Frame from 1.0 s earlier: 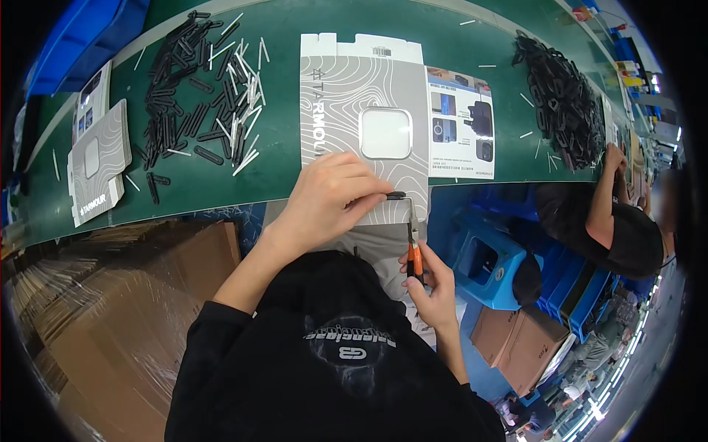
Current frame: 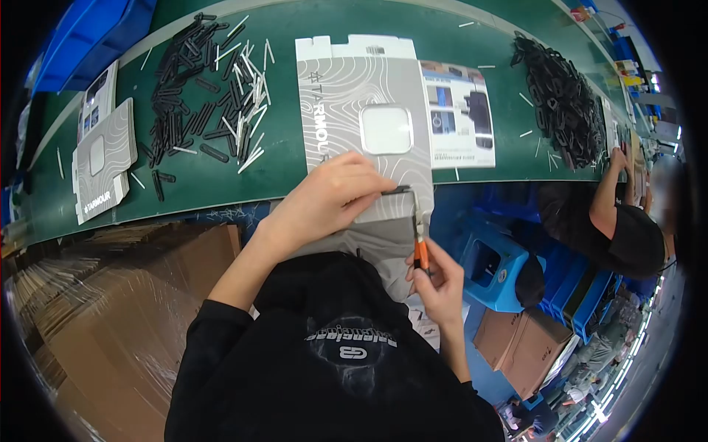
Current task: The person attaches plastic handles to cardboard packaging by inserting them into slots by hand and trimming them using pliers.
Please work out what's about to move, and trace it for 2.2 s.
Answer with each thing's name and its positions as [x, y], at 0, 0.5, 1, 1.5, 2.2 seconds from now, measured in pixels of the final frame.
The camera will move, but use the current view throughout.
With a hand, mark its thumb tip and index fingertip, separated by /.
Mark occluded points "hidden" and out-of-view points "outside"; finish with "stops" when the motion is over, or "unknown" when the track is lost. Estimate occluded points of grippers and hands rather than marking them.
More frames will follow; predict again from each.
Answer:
orange-handled pliers: [420, 245] [410, 243] [408, 243] [414, 242] [406, 242]
left hand: [376, 201]/[387, 192] [383, 186]/[398, 178] stops
right hand: [410, 279]/[414, 241] [401, 276]/[406, 236] [399, 277]/[402, 238] [405, 272]/[410, 233] [395, 272]/[402, 233]

